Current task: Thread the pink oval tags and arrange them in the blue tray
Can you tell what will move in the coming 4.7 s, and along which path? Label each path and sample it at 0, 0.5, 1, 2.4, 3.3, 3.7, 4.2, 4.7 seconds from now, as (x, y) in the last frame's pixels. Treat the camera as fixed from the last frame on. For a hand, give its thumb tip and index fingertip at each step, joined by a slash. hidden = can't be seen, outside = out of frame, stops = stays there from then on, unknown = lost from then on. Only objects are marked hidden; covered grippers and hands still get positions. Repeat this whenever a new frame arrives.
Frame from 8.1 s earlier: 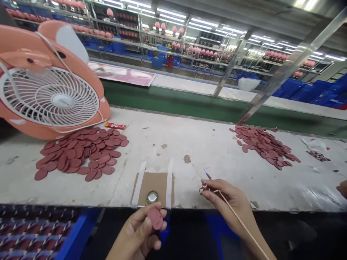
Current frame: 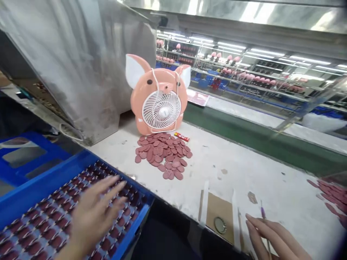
wooden stick with purple needle tip: hidden (280, 253) (256, 246) outside outside (294, 256) outside outside
pink oval tag: (166, 175) (149, 187) (194, 228) (197, 254) (192, 246) (183, 237) (194, 250) (194, 250)

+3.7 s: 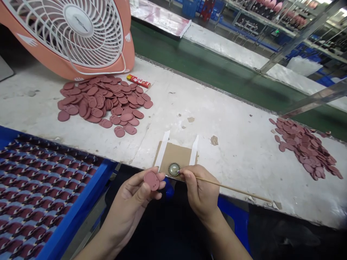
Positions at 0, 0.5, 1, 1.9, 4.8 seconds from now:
wooden stick with purple needle tip: (228, 188) (250, 217) (248, 218) (251, 211) (303, 226)
pink oval tag: (152, 181) (160, 187) (160, 187) (159, 188) (166, 182)
left hand: (151, 179)/(155, 170) (161, 188)/(165, 176) (160, 187)/(163, 176) (161, 188)/(164, 176) (195, 195)/(190, 183)
right hand: (189, 172)/(180, 175) (200, 203)/(180, 202) (199, 199)/(180, 198) (201, 196)/(181, 195) (241, 187)/(236, 177)

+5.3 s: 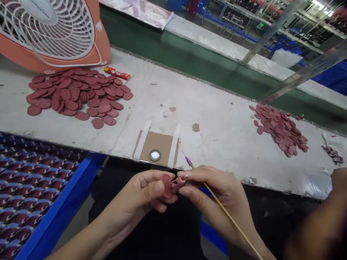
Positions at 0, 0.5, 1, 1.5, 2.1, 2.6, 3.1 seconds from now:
wooden stick with purple needle tip: (225, 211) (215, 209) (212, 209) (203, 210) (189, 199) (194, 208) (195, 210)
pink oval tag: (167, 186) (166, 184) (164, 183) (161, 184) (158, 184) (157, 182) (156, 182)
small maroon and white figurine: (180, 181) (174, 182) (171, 183) (166, 184) (161, 184) stops
left hand: (168, 181)/(174, 181) (167, 180)/(174, 184) (166, 177)/(173, 184) (163, 179)/(168, 183) (157, 178)/(162, 180) stops
right hand: (180, 188)/(178, 179) (176, 188)/(169, 177) (175, 187)/(167, 182) (171, 186)/(163, 185) (167, 184)/(159, 190) (167, 184)/(159, 190) (165, 183)/(157, 186)

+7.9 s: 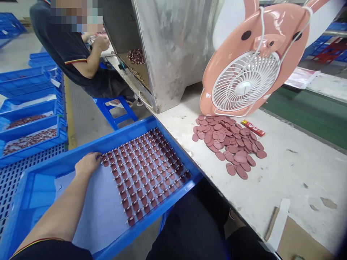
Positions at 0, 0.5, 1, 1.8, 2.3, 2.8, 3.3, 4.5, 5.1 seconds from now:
pink oval tag: (231, 169) (231, 169) (231, 169) outside (257, 238) (266, 250) outside (270, 256) outside
left hand: (104, 159)/(102, 155) (101, 165)/(98, 162) (189, 172)/(200, 160) outside outside/(290, 241) outside/(298, 255) outside outside outside

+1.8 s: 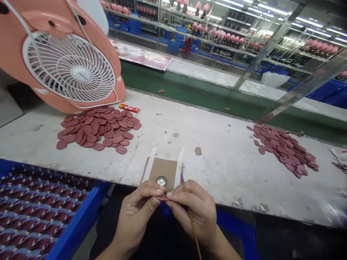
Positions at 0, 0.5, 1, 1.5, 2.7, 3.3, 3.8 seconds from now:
wooden stick with purple needle tip: (191, 217) (218, 200) (200, 198) (201, 217) (209, 200) (202, 211) (212, 195)
pink oval tag: (163, 198) (139, 194) (141, 197) (154, 206) (145, 198) (151, 206) (148, 202)
left hand: (158, 197)/(165, 193) (135, 190)/(142, 180) (136, 192)/(145, 186) (148, 203)/(158, 193) (140, 193)/(149, 187) (146, 201)/(153, 192) (144, 198)/(152, 190)
right hand: (172, 199)/(168, 196) (188, 179)/(181, 167) (171, 185)/(165, 184) (180, 216)/(167, 209) (176, 186)/(167, 186) (171, 207)/(159, 208) (178, 185)/(168, 186)

